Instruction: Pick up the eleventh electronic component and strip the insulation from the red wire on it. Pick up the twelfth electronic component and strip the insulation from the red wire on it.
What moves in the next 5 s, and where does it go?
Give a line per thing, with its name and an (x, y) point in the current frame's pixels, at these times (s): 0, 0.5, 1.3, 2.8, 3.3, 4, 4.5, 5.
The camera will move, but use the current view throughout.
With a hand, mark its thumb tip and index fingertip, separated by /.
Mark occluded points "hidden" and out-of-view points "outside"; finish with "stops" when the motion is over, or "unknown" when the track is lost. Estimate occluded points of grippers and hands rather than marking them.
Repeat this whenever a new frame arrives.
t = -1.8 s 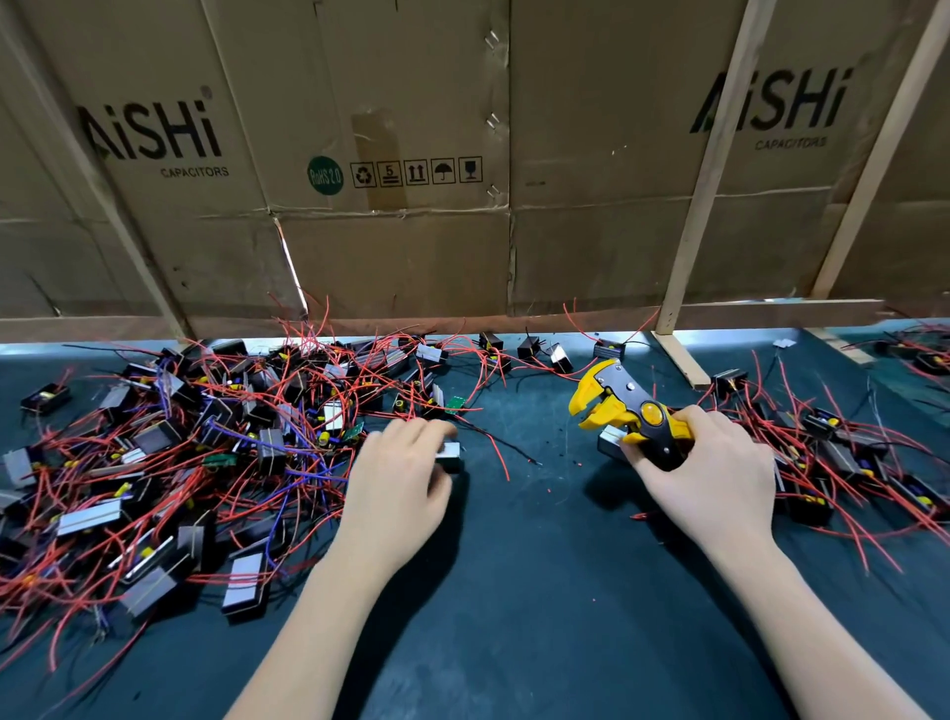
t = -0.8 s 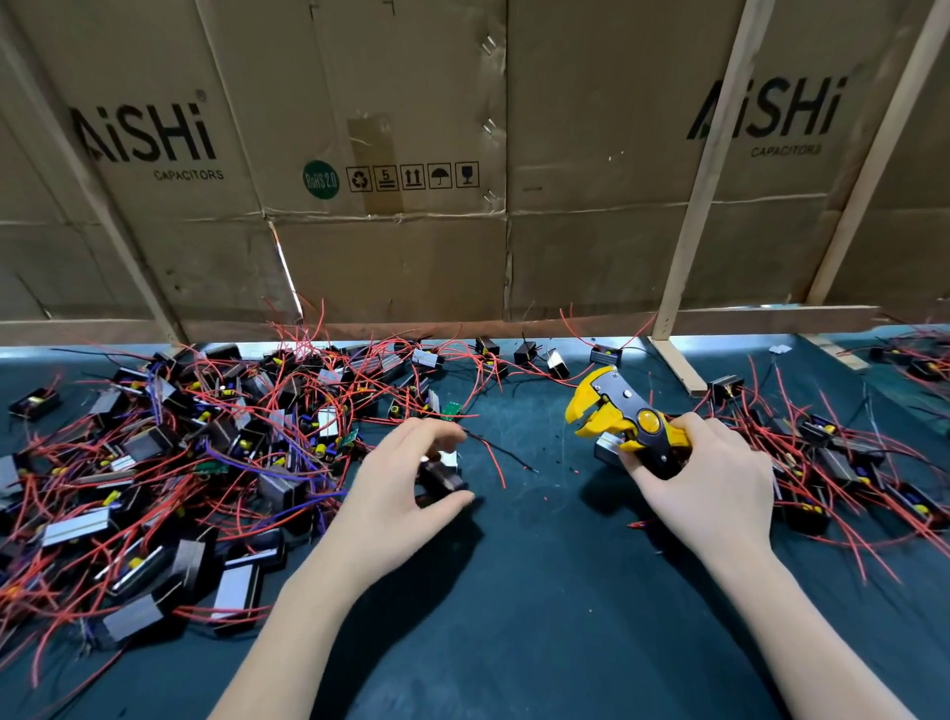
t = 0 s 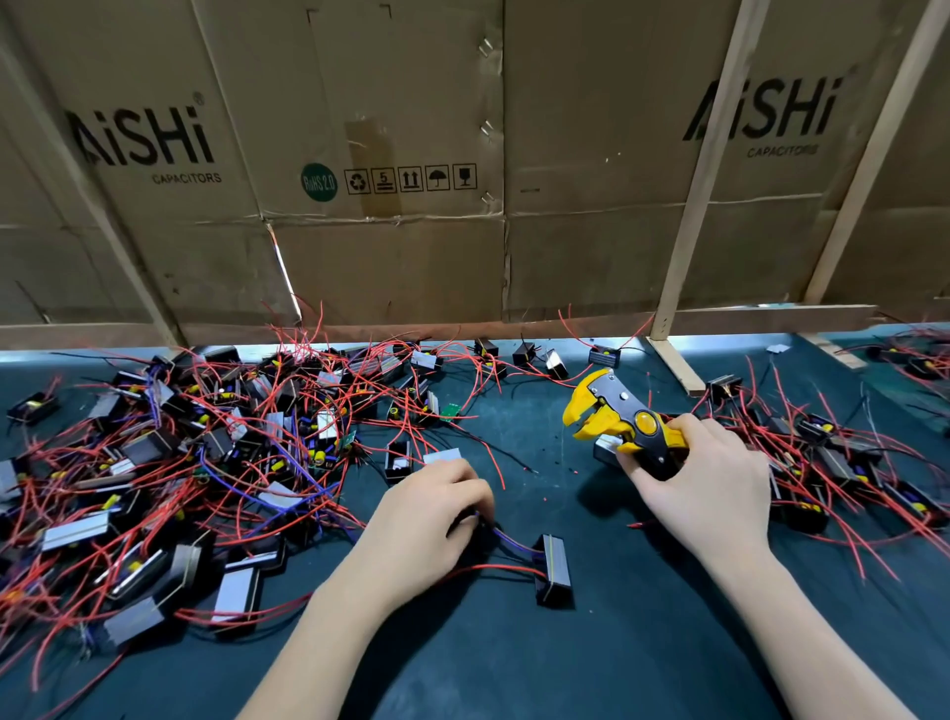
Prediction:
yellow and black wire stripper: (643, 423) (642, 423) (632, 430) (629, 431) (631, 430) (610, 440) (590, 449) (588, 449)
black box component with red, blue and brown wires: (554, 570) (554, 568) (488, 596) (502, 644) (461, 618) (470, 573) stops
left hand: (472, 516)/(489, 515) (526, 507)/(488, 522) (488, 519)/(493, 501) (543, 596)/(505, 557) (503, 557)/(531, 544) (499, 479)/(503, 492) (519, 475)/(516, 497) (480, 452)/(504, 483)
right hand: (620, 452)/(662, 448) (621, 453)/(663, 448) (608, 460)/(653, 454) (607, 460)/(653, 457) (609, 459)/(655, 457) (597, 474)/(645, 462) (581, 484)/(625, 461) (577, 483)/(620, 462)

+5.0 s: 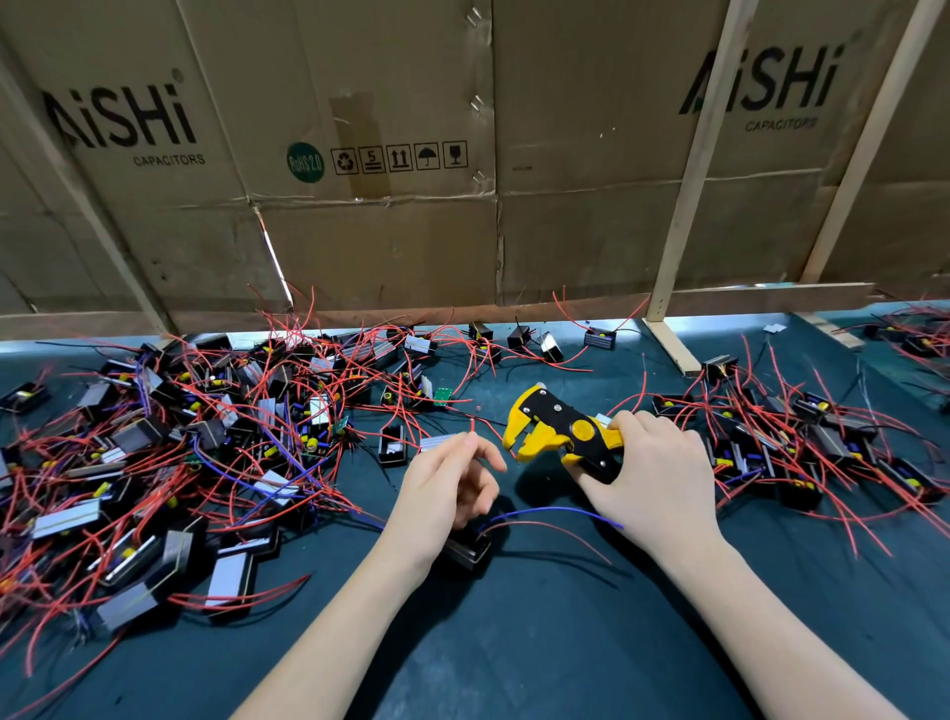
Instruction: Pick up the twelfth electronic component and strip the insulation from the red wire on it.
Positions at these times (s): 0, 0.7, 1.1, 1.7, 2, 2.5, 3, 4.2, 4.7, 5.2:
yellow and black wire stripper: (582, 430) (596, 425) (597, 425) (582, 428) (585, 428) (584, 427) (576, 432) (576, 438) (577, 444) (554, 442)
black box component with red, blue and brown wires: (468, 549) (467, 561) (480, 565) (460, 584) (466, 587) (465, 586) (465, 592) (458, 595) stops
left hand: (473, 435)/(496, 465) (484, 449)/(506, 456) (493, 452)/(490, 442) (511, 464)/(508, 478) (506, 463)/(500, 468) (504, 461)/(492, 483) (508, 465)/(498, 488) (508, 472)/(496, 496) (508, 474)/(498, 496) (506, 453)/(508, 472)
right hand: (571, 465)/(614, 443) (582, 456)/(625, 445) (583, 453)/(629, 447) (574, 460)/(617, 443) (577, 464)/(621, 444) (576, 461)/(621, 442) (572, 472)/(617, 450) (576, 480)/(615, 445) (580, 491)/(620, 481) (541, 485)/(588, 456)

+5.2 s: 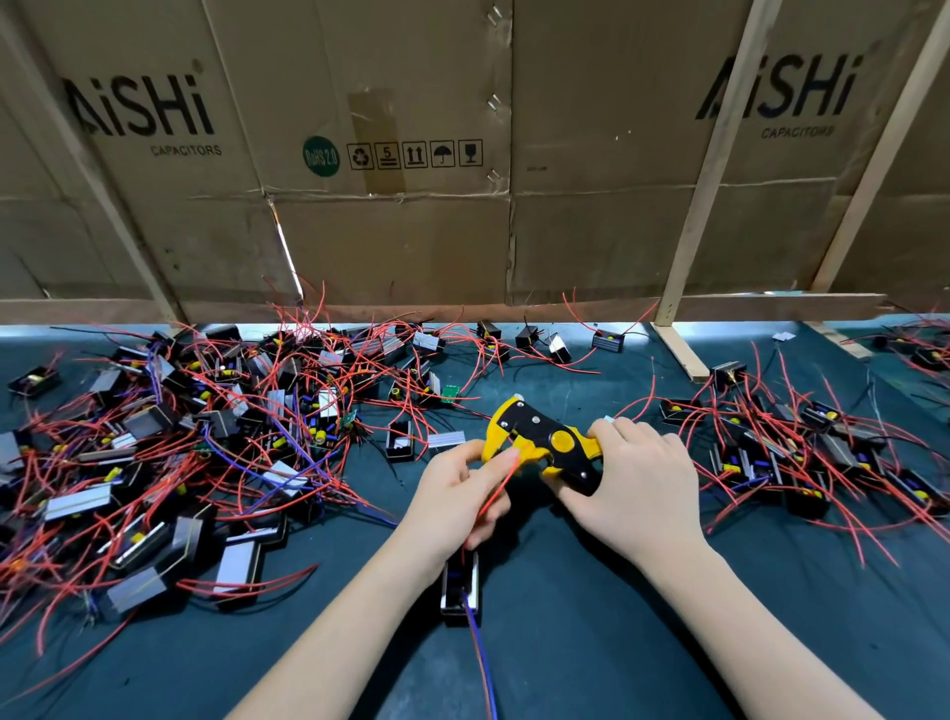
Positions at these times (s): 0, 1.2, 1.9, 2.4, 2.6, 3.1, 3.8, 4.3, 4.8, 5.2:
yellow and black wire stripper: (561, 442) (559, 425) (553, 429) (565, 419) (594, 409) (577, 414) (573, 419) (559, 421) stops
black box component with red, blue and brown wires: (460, 585) (450, 568) (448, 572) (448, 571) (444, 566) (450, 563) (450, 569) stops
left hand: (515, 451)/(515, 471) (484, 452)/(496, 498) (483, 456)/(486, 508) (484, 457)/(488, 507) (479, 438)/(480, 488) (478, 437)/(502, 479) (481, 451)/(486, 453) (487, 451)/(488, 457) stops
right hand: (547, 484)/(595, 457) (566, 465)/(615, 429) (570, 478)/(617, 454) (572, 459)/(628, 434) (589, 447)/(650, 431) (577, 451)/(634, 426) (577, 460)/(630, 428) (564, 453)/(620, 431) (572, 476)/(622, 471) (569, 459)/(625, 444)

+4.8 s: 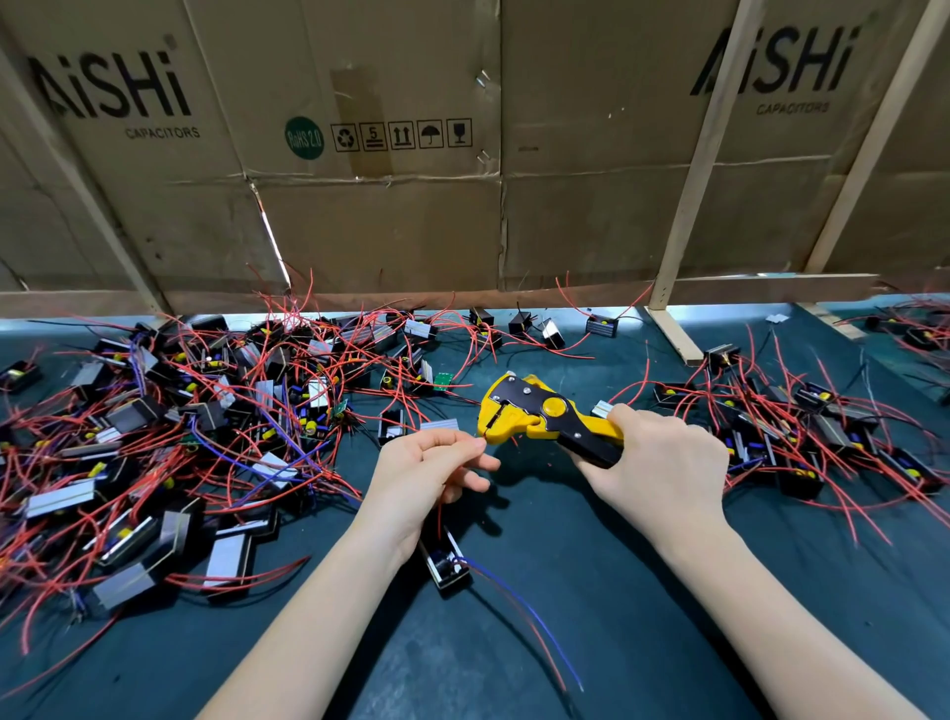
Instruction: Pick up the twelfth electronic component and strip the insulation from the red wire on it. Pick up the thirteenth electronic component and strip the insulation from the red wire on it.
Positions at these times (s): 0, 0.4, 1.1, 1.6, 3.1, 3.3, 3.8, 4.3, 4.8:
yellow and black wire stripper: (554, 408) (558, 407) (631, 367) (596, 395) (627, 368) (600, 382) (560, 400) stops
black box component with red, blue and brown wires: (444, 561) (443, 562) (553, 505) hidden hidden hidden hidden hidden hidden
left hand: (482, 442)/(481, 448) (482, 444)/(480, 451) (520, 461)/(528, 451) (338, 397)/(345, 378) (483, 450)/(484, 460) (478, 429)/(482, 447) (474, 432)/(482, 448) (478, 430)/(486, 452) (477, 434)/(484, 461)
right hand: (568, 462)/(617, 455) (564, 444)/(620, 428) (619, 403)/(677, 391) (590, 429)/(639, 407) (618, 409)/(670, 386) (604, 429)/(652, 396) (574, 444)/(616, 411) (576, 446)/(621, 417) (572, 447)/(620, 431)

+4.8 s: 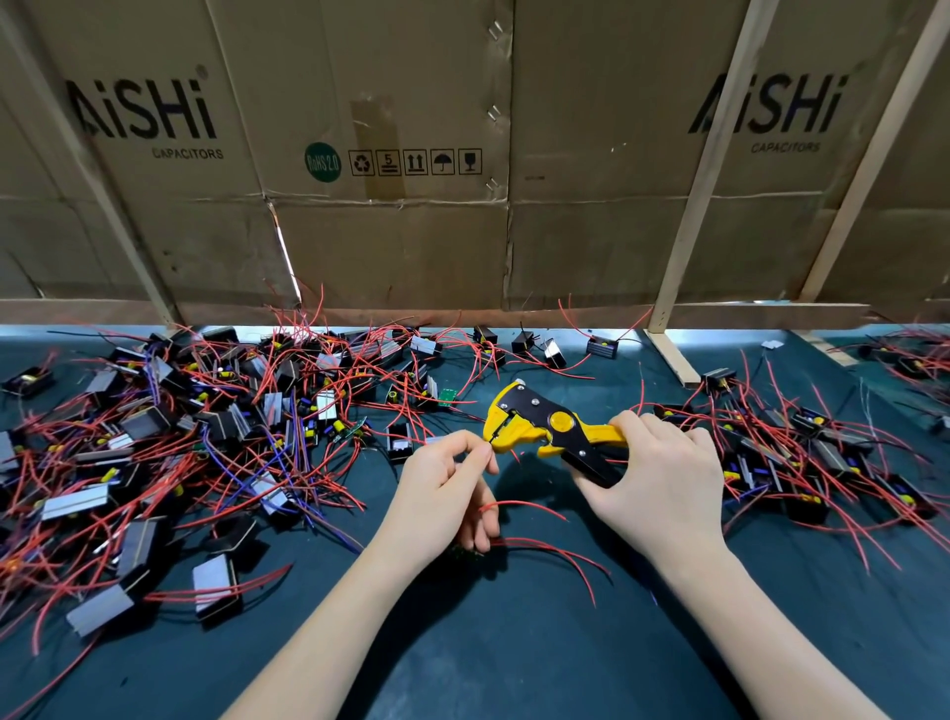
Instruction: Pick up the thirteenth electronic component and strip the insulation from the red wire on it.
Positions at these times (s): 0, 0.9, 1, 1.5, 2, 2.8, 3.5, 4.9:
yellow and black wire stripper: (560, 423) (595, 413) (590, 414) (582, 419) (580, 425) (577, 424) (557, 422) (547, 429)
small green circuit board with red wires: (477, 545) (453, 533) (448, 529) (430, 522) (425, 508) (457, 510) (473, 513) (466, 518)
left hand: (481, 450)/(487, 476) (479, 446)/(483, 472) (478, 447)/(482, 472) (463, 438)/(465, 463) (461, 429)/(475, 446) (451, 440)/(466, 424) (481, 432)/(483, 450) (470, 439)/(470, 452)
right hand: (572, 464)/(619, 450) (593, 443)/(649, 422) (592, 446)/(646, 423) (586, 457)/(634, 428) (585, 463)/(631, 434) (581, 463)/(626, 433) (559, 463)/(608, 438) (553, 474)/(608, 462)

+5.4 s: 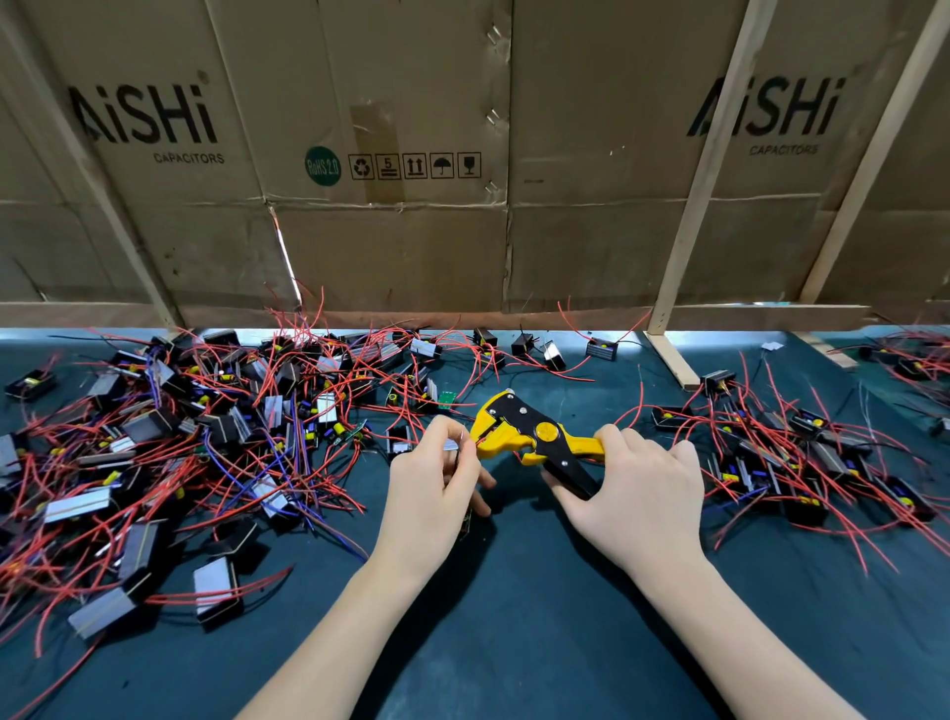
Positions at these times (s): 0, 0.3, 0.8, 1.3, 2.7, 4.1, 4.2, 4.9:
yellow and black wire stripper: (546, 434) (546, 434) (547, 439) (551, 436) (582, 399) (686, 381) stops
small green circuit board with red wires: (466, 524) (466, 525) (467, 529) hidden (489, 433) hidden hidden hidden
left hand: (468, 444)/(470, 456) (469, 447)/(471, 457) (472, 453)/(471, 462) (477, 450)/(475, 463) (500, 480)/(499, 464) (324, 413)/(327, 394) (359, 431)/(352, 407) (462, 472)/(467, 485)
right hand: (547, 472)/(605, 468) (546, 476)/(602, 473) (544, 477)/(600, 472) (555, 482)/(607, 479) (561, 443)/(574, 446) (653, 386)/(628, 422) (658, 389)/(634, 421) (642, 400)/(626, 423)

